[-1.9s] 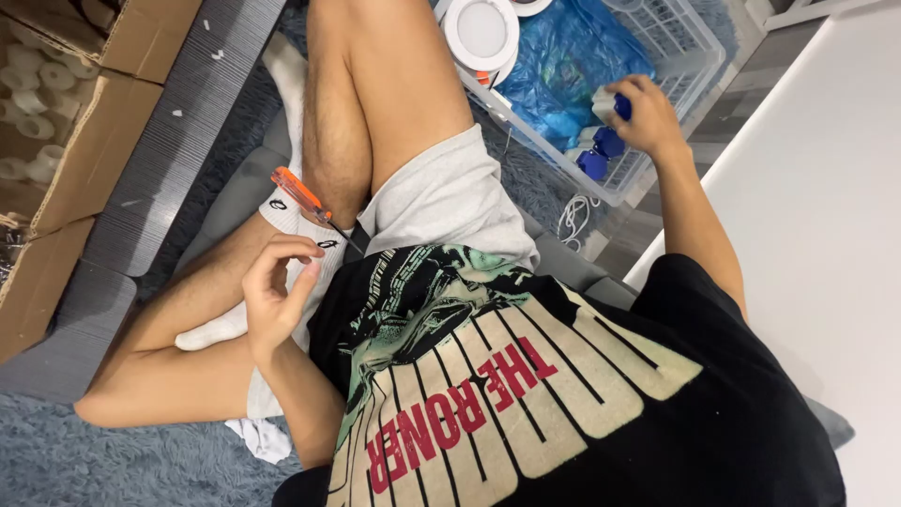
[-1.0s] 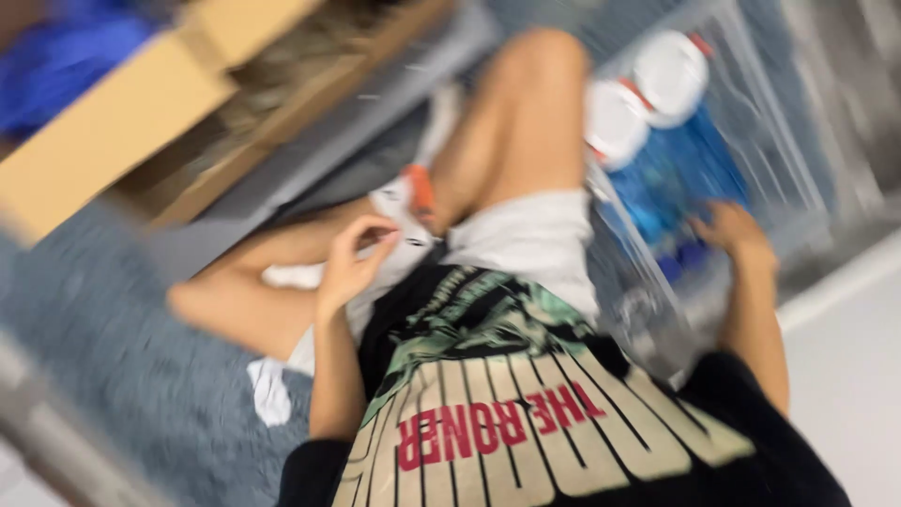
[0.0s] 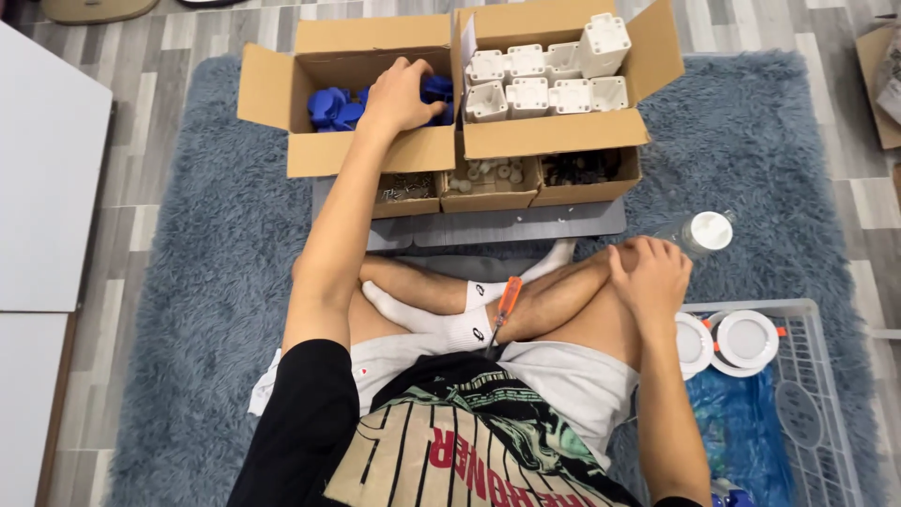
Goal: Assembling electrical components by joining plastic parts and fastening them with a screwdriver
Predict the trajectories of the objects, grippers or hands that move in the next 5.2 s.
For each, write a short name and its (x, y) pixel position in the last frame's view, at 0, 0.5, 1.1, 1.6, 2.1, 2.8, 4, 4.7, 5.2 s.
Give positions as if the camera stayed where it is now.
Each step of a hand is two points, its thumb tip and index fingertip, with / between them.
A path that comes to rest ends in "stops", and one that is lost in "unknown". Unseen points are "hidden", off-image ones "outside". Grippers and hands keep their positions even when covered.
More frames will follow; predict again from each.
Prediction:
blue socket cover with black terminal core: hidden (433, 88) (430, 60) (412, 41) (444, 186) (455, 245) (461, 235) (459, 230) (459, 224)
thin black gasket: hidden hidden hidden hidden hidden hidden (592, 168) (505, 228) (480, 249)
left hand: (436, 108)/(427, 72) (432, 110)/(434, 72) (438, 68)/(430, 50) (424, 63)/(405, 12) (455, 220)/(440, 155) (464, 266)/(465, 233) (464, 255)/(462, 219) (464, 251)/(457, 216) (466, 255)/(470, 251)
right hand: (613, 249)/(630, 245) (604, 238)/(619, 237) (611, 228)/(625, 229) (610, 226)/(625, 227) (605, 192)/(608, 185) (568, 166)/(582, 169) (608, 173)/(598, 168) (522, 230)/(518, 222) (491, 252)/(492, 246)

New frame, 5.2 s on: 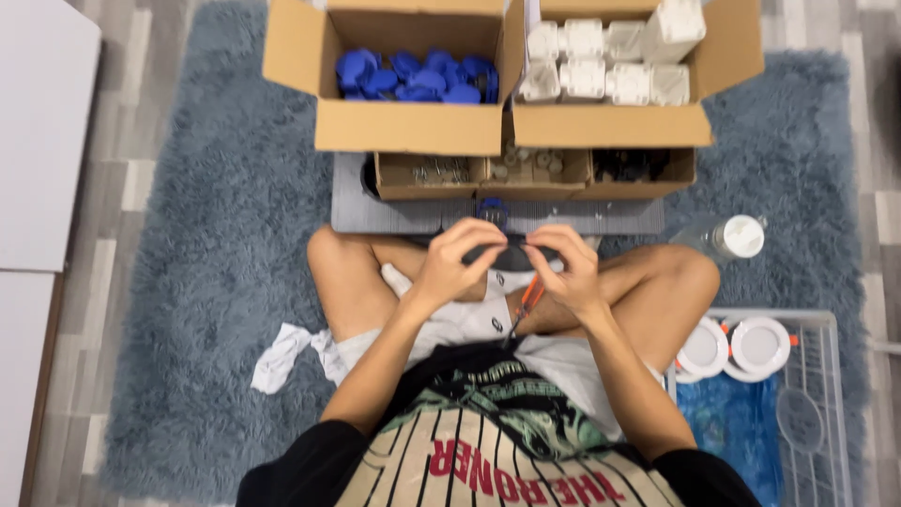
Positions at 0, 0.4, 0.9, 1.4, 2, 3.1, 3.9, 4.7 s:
blue socket cover with black terminal core: (491, 213) (491, 213) (497, 224) (494, 227) (495, 229) (491, 235) (492, 240) (501, 255)
thin black gasket: (515, 242) (502, 231) (497, 224) (494, 228) (495, 230) (491, 237) (492, 241) (501, 259)
left hand: (501, 247)/(506, 244) (486, 239)/(491, 240) (485, 231)/(487, 231) (483, 236)/(483, 238) (483, 238)/(485, 240) (496, 256)/(471, 224) (494, 262)/(473, 229) (502, 272)/(485, 240)
right hand: (525, 246)/(527, 240) (515, 239)/(515, 236) (511, 232)/(509, 230) (506, 237)/(505, 234) (510, 235)/(507, 236) (510, 246)/(507, 246) (511, 257)/(507, 254) (518, 246)/(518, 243)

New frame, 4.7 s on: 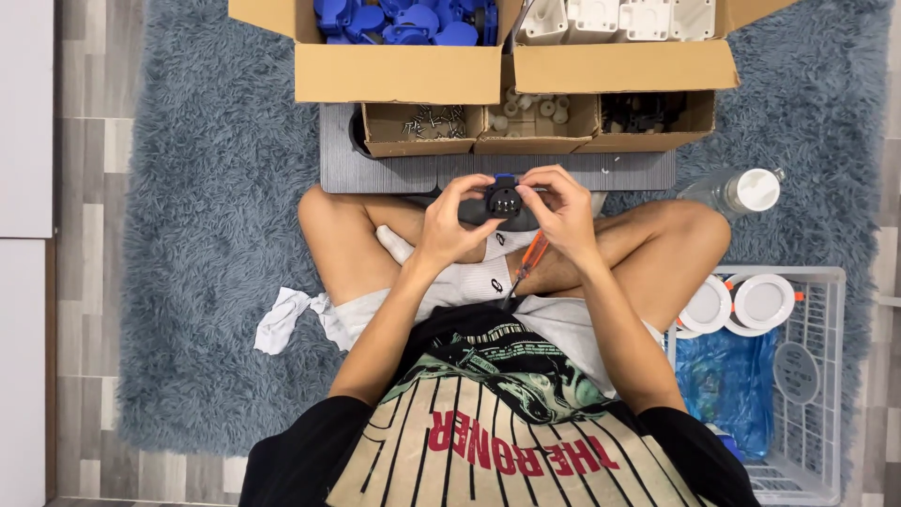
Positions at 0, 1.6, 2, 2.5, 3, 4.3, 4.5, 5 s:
blue socket cover with black terminal core: (503, 199) (509, 216) (487, 217) (456, 211) (447, 216) (489, 245) (508, 258) (512, 256)
thin black gasket: (503, 201) (509, 218) (489, 220) (458, 213) (449, 219) hidden hidden hidden
left hand: (504, 216)/(486, 181) (494, 209)/(494, 198) (472, 206)/(470, 218) (435, 209)/(438, 184) (430, 223)/(433, 184) (499, 275)/(486, 228) (514, 277)/(515, 245) (520, 276)/(523, 246)
right hand: (522, 187)/(522, 183) (524, 204)/(530, 195) (537, 164)/(537, 152) unknown

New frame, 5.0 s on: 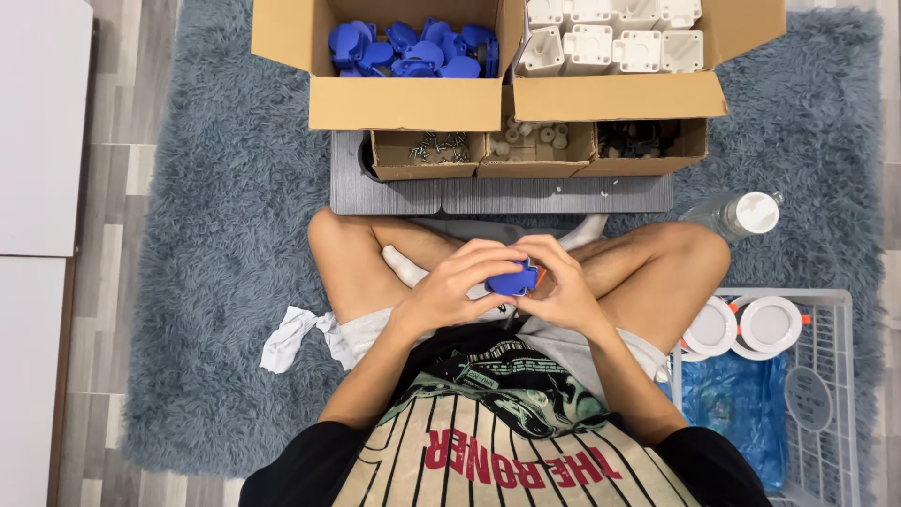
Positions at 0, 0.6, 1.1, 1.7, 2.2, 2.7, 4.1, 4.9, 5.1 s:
blue socket cover with black terminal core: (511, 279) (506, 276) (473, 261) (464, 257) (451, 256) (443, 259) stops
white plastic socket housing: (529, 273) (504, 261) (483, 249) (481, 248) (474, 251) stops
left hand: (518, 296)/(520, 266) (509, 285)/(501, 229) (485, 266)/(483, 231) (472, 255)/(476, 228) (466, 252)/(466, 230) (453, 248)/(451, 231) stops
right hand: (505, 292)/(513, 251) (501, 294)/(507, 253) (578, 381)/(556, 358) (572, 447)/(576, 431) (577, 397)/(544, 391) (543, 197)/(536, 170) (522, 138)/(538, 147) (514, 137)/(528, 144) (515, 135)/(527, 139)

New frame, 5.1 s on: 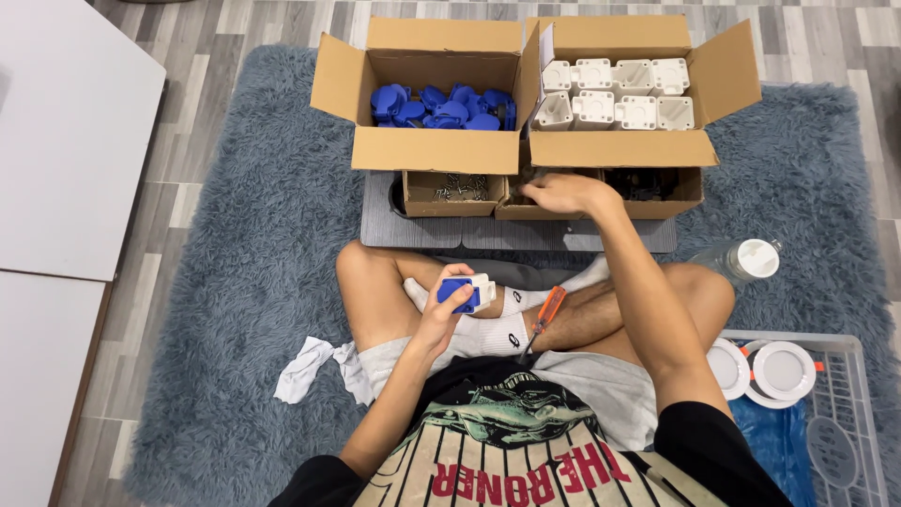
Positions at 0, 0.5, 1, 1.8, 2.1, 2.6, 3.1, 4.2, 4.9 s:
blue socket cover with black terminal core: (456, 294) (453, 292) (452, 291) (453, 291) (456, 291) (464, 293) (485, 306) (515, 339) (492, 297)
white plastic socket housing: (479, 290) (476, 289) (476, 288) (475, 287) (477, 286) (476, 282) (485, 286) (520, 318) (497, 279)
small translucent white grommet: hidden (548, 192) (527, 247) (491, 286) (493, 288) (495, 290) (511, 290) hidden (530, 296)
left hand: (471, 284)/(469, 270) (467, 280)/(467, 268) (465, 278)/(466, 267) (466, 279)/(467, 267) (470, 282)/(468, 266) (488, 295)/(476, 269) (514, 311)/(489, 277) (541, 356)/(527, 313) (517, 304)/(498, 274)
right hand: (521, 189)/(531, 195) (545, 198)/(542, 191) (524, 258)/(525, 248) (497, 294)/(491, 282) (497, 294)/(490, 285) (496, 295)/(495, 287) (511, 291)/(509, 285) (592, 277)/(534, 286) (523, 297)/(523, 284)

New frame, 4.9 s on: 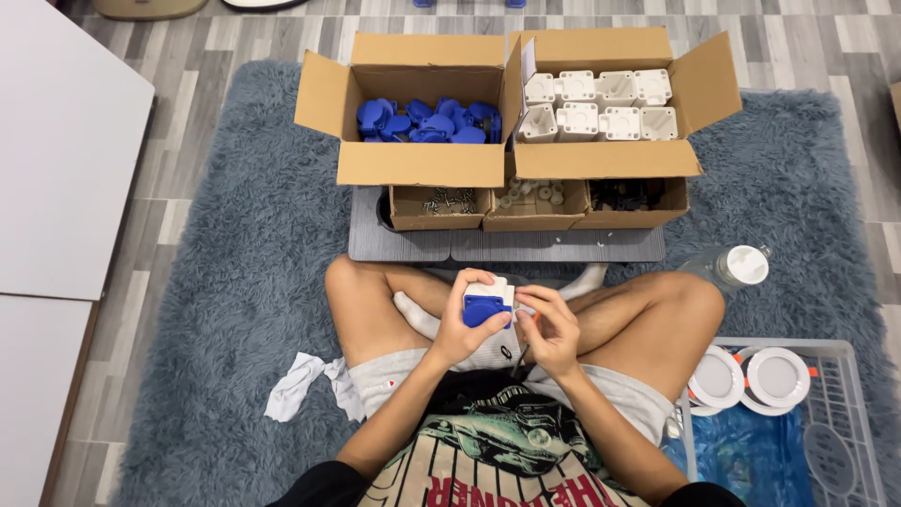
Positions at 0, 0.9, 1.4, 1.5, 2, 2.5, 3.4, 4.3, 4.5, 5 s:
blue socket cover with black terminal core: (486, 311) (506, 320) (503, 302) (502, 298) (484, 247) (491, 237) stops
white plastic socket housing: (490, 293) (507, 302) (504, 286) (504, 284) (481, 253) stops
orange-handled screwdriver: hidden hidden hidden hidden (536, 320) (510, 348) (592, 279) (500, 202) (503, 200) (539, 188)
left hand: (510, 319)/(491, 289) (528, 333)/(513, 295) (528, 313)/(510, 282) (527, 307)/(509, 278) (503, 267)/(485, 229) (507, 253)/(483, 224) (506, 256)/(479, 228) (457, 229)/(440, 206) (453, 222)/(442, 201) (459, 213)/(447, 189)
right hand: (516, 311)/(517, 298) (529, 282)/(519, 318) (532, 292)/(519, 308) (533, 288)/(522, 315) (533, 330)/(532, 299) (502, 360)/(496, 338) (601, 279)/(635, 259) (502, 202)/(517, 181) (504, 201)/(519, 179) (552, 185)/(569, 161)

